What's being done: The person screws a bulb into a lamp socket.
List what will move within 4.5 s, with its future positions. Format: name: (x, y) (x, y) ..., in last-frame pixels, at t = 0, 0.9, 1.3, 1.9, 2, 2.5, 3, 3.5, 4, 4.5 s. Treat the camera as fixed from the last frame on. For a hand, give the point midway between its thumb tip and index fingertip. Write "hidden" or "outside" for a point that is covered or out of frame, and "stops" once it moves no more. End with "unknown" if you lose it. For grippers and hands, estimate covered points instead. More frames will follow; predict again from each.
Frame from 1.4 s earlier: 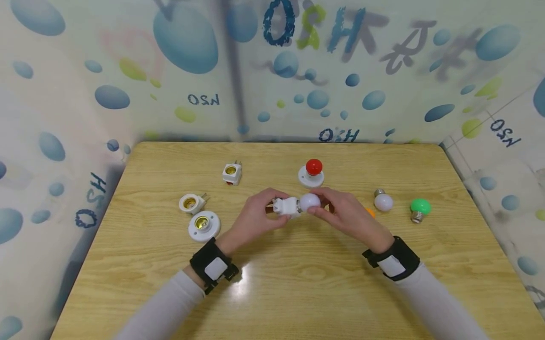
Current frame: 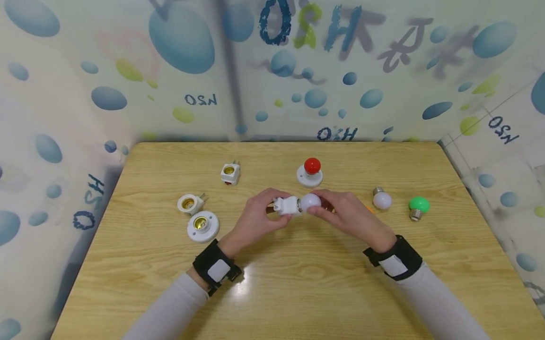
right hand: (304, 206) (306, 207) (306, 205) (307, 197) (305, 204) (305, 205) (303, 202) (299, 198) (294, 200) (295, 200)

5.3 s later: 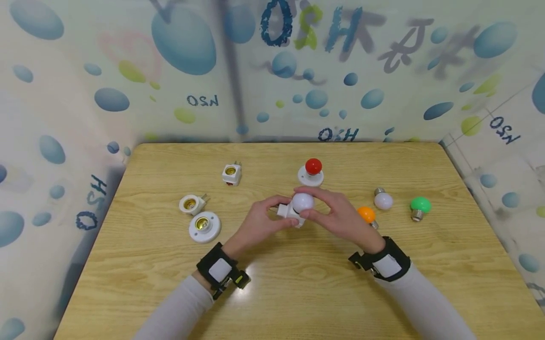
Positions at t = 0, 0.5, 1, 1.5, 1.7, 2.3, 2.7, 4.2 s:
white light bulb: (302, 202) (304, 200) (303, 199) (300, 201) (300, 200) (322, 191) (346, 173) (353, 167)
white plug-in lamp socket: (290, 213) (289, 209) (288, 208) (285, 208) (286, 208) (309, 200) (334, 183) (344, 178)
left hand: (291, 212) (291, 208) (290, 209) (288, 209) (288, 208) (278, 202) (270, 202) (267, 203)
right hand: (293, 203) (293, 200) (295, 199) (296, 204) (295, 203) (316, 191) (339, 173) (352, 165)

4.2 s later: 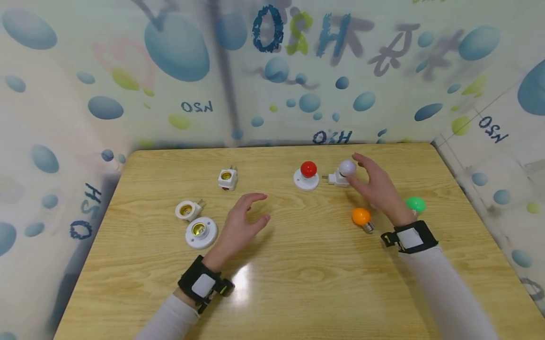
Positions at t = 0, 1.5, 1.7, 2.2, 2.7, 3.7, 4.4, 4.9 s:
round white lamp socket base: (201, 232) (201, 230) (201, 230) (201, 231) (218, 225) (286, 223) stops
left hand: (263, 206) (208, 228) (205, 231) (203, 232) (219, 225) (286, 225) (289, 224) (281, 225)
right hand: (346, 166) (332, 188) (331, 189) unknown

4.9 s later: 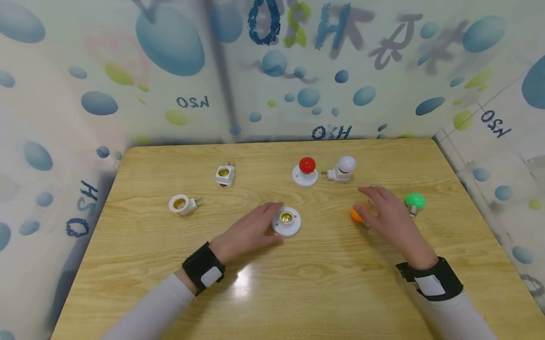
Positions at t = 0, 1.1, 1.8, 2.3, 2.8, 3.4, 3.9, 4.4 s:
orange light bulb: (357, 214) (352, 211) (307, 205) (288, 209) (287, 213) stops
right hand: (353, 200) (346, 210) (305, 207) (287, 212) (285, 215) (282, 218) stops

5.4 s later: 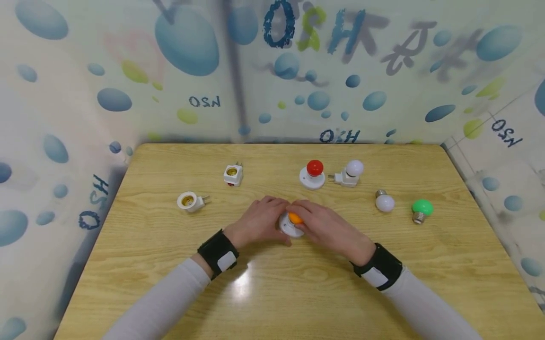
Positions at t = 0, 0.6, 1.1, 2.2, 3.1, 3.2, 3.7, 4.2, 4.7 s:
round white lamp socket base: (292, 224) (287, 215) (288, 213) (293, 215) (292, 219) stops
orange light bulb: (295, 217) (302, 214) (306, 213) (312, 214) (310, 216) stops
right hand: (287, 220) (294, 216) (297, 215) (299, 214) (303, 220) (301, 216) (302, 221) (301, 215) (301, 220)

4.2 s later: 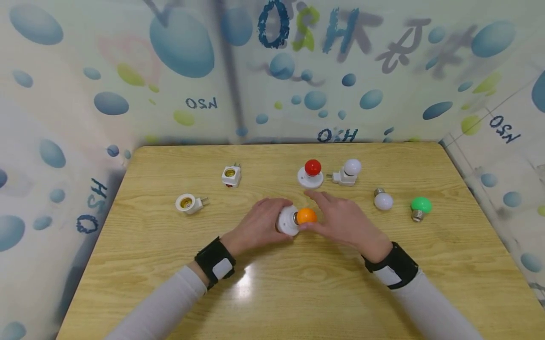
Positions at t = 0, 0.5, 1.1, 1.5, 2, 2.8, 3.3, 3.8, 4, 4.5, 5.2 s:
orange light bulb: (306, 217) (304, 216) (303, 217) (301, 214) (302, 212) (303, 211) (303, 209) (304, 210) (305, 208) stops
right hand: (299, 215) (299, 220) (296, 219) (295, 218) (296, 216) (294, 215) (293, 214) (294, 214) (294, 212) (295, 210) (296, 201)

